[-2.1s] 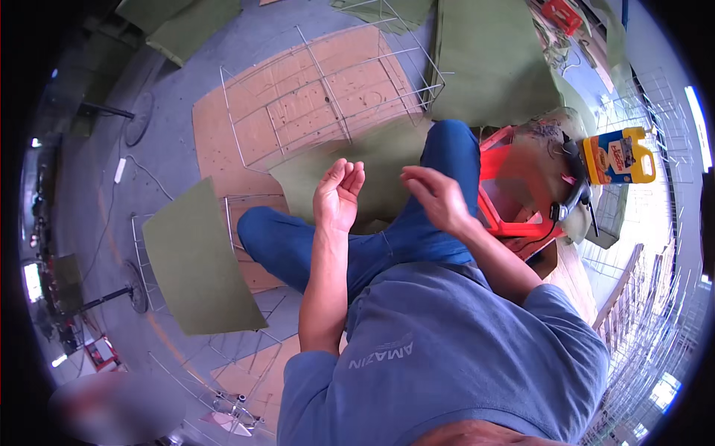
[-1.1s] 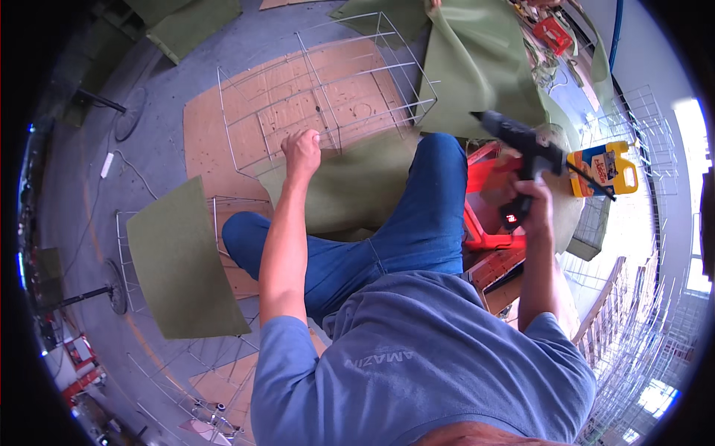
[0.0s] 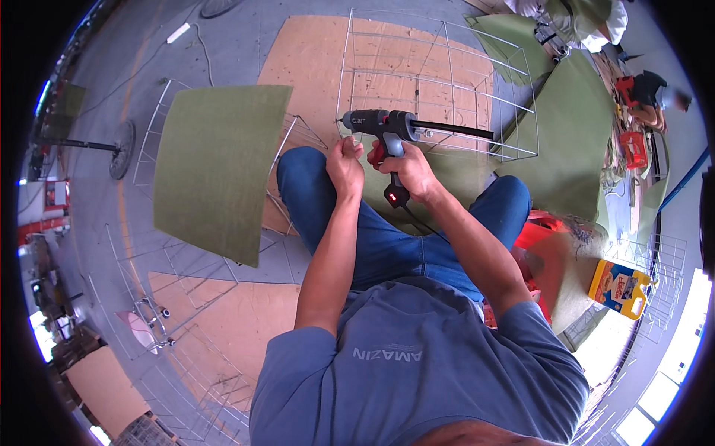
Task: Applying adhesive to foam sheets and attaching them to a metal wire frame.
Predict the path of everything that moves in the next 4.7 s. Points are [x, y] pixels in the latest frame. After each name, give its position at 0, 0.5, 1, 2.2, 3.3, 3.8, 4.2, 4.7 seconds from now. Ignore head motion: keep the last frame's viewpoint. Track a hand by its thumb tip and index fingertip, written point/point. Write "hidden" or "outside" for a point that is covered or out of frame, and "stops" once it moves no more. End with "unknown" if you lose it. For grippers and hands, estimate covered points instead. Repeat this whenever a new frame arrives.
black hot glue gun: [385, 125] [390, 127] [414, 133] [484, 154] [522, 169] [533, 175] [544, 178] [553, 182]
left hand: [347, 137]/[353, 139] [352, 139]/[359, 140] [373, 141]/[378, 143] [434, 151]/[439, 156] [476, 163]/[476, 167] [489, 166]/[489, 171] [502, 167]/[501, 171] [516, 170]/[513, 173]
right hand: [383, 167]/[375, 151] [388, 169]/[382, 157] [407, 174]/[403, 164] [466, 188]/[463, 180] [504, 201]/[499, 185] [513, 203]/[511, 193] [526, 202]/[523, 196] [536, 205]/[534, 200]

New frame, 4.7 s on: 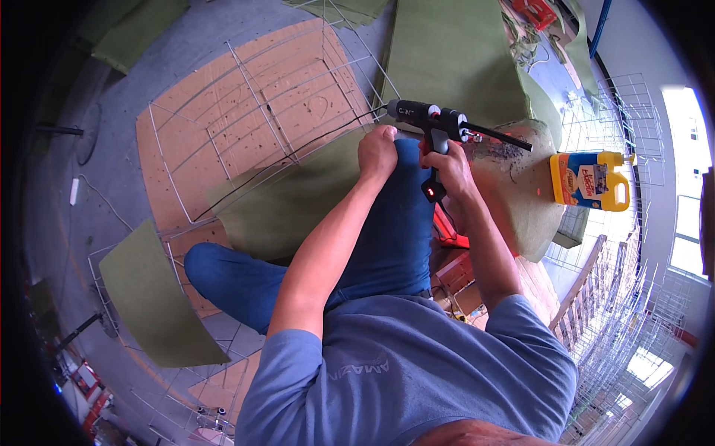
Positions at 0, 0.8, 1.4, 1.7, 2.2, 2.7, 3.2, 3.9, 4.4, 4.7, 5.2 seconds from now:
black hot glue gun: [432, 120] [445, 120] [541, 184] stops
long green foam sheet: [290, 201] [290, 201] [304, 203] [316, 205] [312, 228] [294, 253] [284, 211] [288, 209] [286, 208] [285, 209] [274, 195]
left hand: [391, 129]/[392, 131] [391, 133]/[389, 119] [245, 209]/[239, 214] [283, 239]/[280, 239] [290, 266]/[282, 256] [221, 301]/[217, 288] [201, 216]/[201, 217] [202, 212]/[202, 211] [215, 209]/[203, 197] [331, 159]/[333, 137] [355, 124]/[350, 121]
right hand: [426, 158]/[422, 152] [431, 157]/[434, 153] [539, 208]/[534, 214] [523, 188]/[530, 179] [309, 244]/[297, 237] [401, 172]/[391, 169] [407, 97]/[408, 98] [409, 90]/[409, 93] [404, 90]/[408, 92] [400, 91]/[405, 97] [398, 113]/[391, 104]

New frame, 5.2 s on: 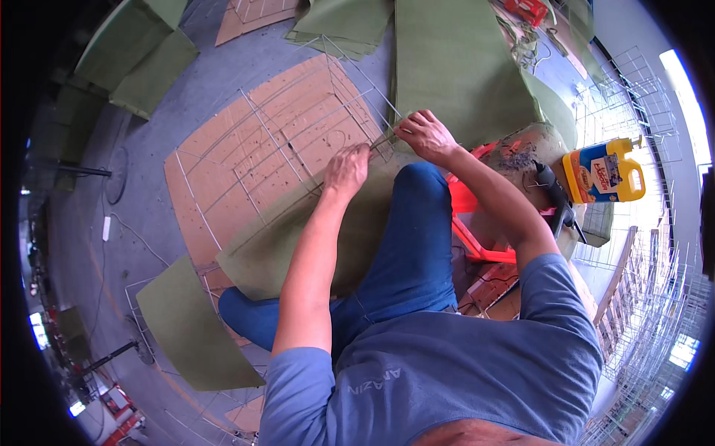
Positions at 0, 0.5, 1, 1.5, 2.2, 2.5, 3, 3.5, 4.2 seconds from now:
long green foam sheet: [299, 229] [303, 226] [308, 237] [328, 233] [321, 241] [315, 245] stops
left hand: [370, 155]/[365, 153] [392, 139]/[385, 145] [373, 159]/[358, 158] [358, 169]/[344, 146] [273, 225]/[270, 219] [271, 224]/[269, 221] [238, 247]/[236, 249] stops
right hand: [408, 140]/[400, 132] [402, 141]/[399, 138] [402, 142]/[401, 140] [406, 137]/[400, 135] [305, 208]/[296, 204] [296, 218]/[288, 215] [289, 213]/[288, 207] [252, 243]/[248, 237] [278, 223]/[276, 219]

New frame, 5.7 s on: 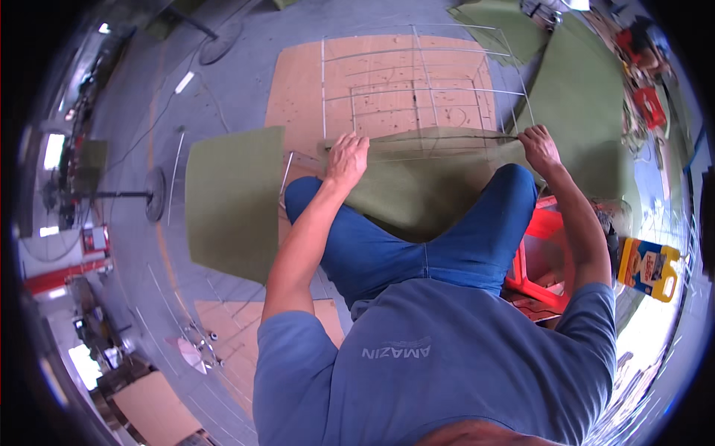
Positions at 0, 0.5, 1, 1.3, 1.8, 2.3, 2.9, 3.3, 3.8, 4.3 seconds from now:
long green foam sheet: [419, 178] [415, 180] [420, 184] [423, 177] [418, 178] [417, 176] [413, 107] [414, 102] [426, 110] [410, 108]
left hand: [360, 150]/[361, 147] [328, 154]/[327, 152] [335, 160]/[335, 157] [339, 153]/[336, 152] [325, 149]/[313, 144] [330, 153]/[326, 146] [325, 120]/[308, 120] [322, 117]/[308, 113] [293, 71]/[294, 71] [315, 125]/[316, 125]
right hand: [526, 144]/[518, 137] [522, 144]/[515, 137] [525, 149]/[519, 143] [524, 144]/[520, 138] [521, 144]/[515, 136] [527, 135]/[527, 120] [521, 120]/[522, 125] [524, 111]/[515, 115] [562, 69]/[542, 68] [523, 112]/[514, 115]

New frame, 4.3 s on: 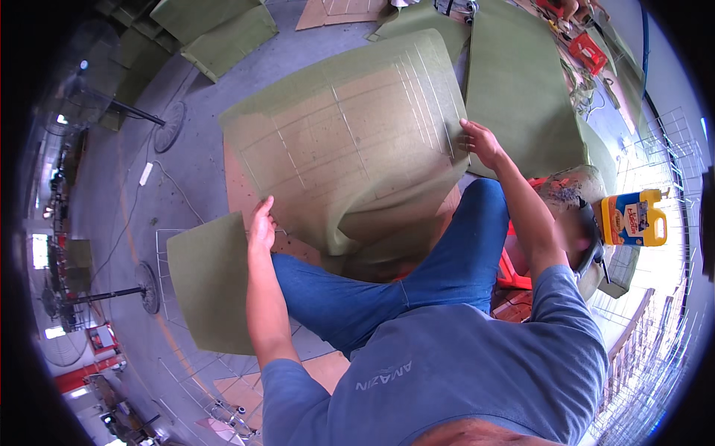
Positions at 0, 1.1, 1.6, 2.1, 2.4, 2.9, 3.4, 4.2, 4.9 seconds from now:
black hot glue gun: [591, 232] [591, 232] [591, 232] [591, 232] [591, 232] [591, 232] [591, 232] [588, 230] [380, 231]
long green foam sheet: [352, 156] [375, 161] [385, 263] [368, 227] [353, 157] [339, 103] [344, 102] stops
metal wire box frame: [352, 139] [360, 153] [360, 153] [360, 153] [360, 153] [360, 153] [360, 153] [361, 164] [363, 171]
left hand: [270, 197]/[272, 196] [239, 271]/[220, 235] [250, 377]/[222, 327] [341, 351]/[338, 334] [239, 168]/[245, 151] [320, 173]/[299, 161] [308, 165]/[292, 151] [381, 191]/[370, 198] [350, 237]/[357, 223]
right hand: [462, 122]/[455, 127] [532, 152]/[540, 112] [582, 263]/[571, 235] [491, 300]/[482, 280] [456, 92]/[440, 81] [382, 125]/[399, 115] [405, 125]/[415, 114] [579, 254]/[590, 259] [402, 266]/[384, 241]

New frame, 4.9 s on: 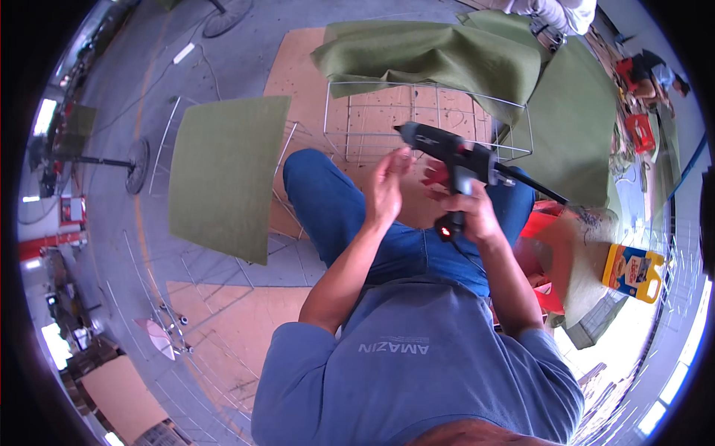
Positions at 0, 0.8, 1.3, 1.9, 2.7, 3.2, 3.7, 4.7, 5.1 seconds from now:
black hot glue gun: [456, 154] [361, 135] [368, 135] [392, 136] [385, 134] [363, 129] [385, 131] [452, 143] [477, 149]
left hand: [402, 159]/[411, 152] [340, 152]/[342, 146] [347, 153]/[349, 149] [365, 152]/[368, 148] [359, 152]/[361, 148] [346, 150]/[348, 145] [362, 149]/[367, 146] [414, 154]/[419, 153] [436, 157]/[441, 157]
right hand: [447, 205]/[435, 177] [368, 177]/[360, 166] [375, 174]/[372, 169] [396, 180]/[390, 168] [391, 176]/[379, 161] [376, 169]/[370, 160] [395, 174]/[390, 164] [448, 188]/[443, 174] [467, 190]/[463, 181]

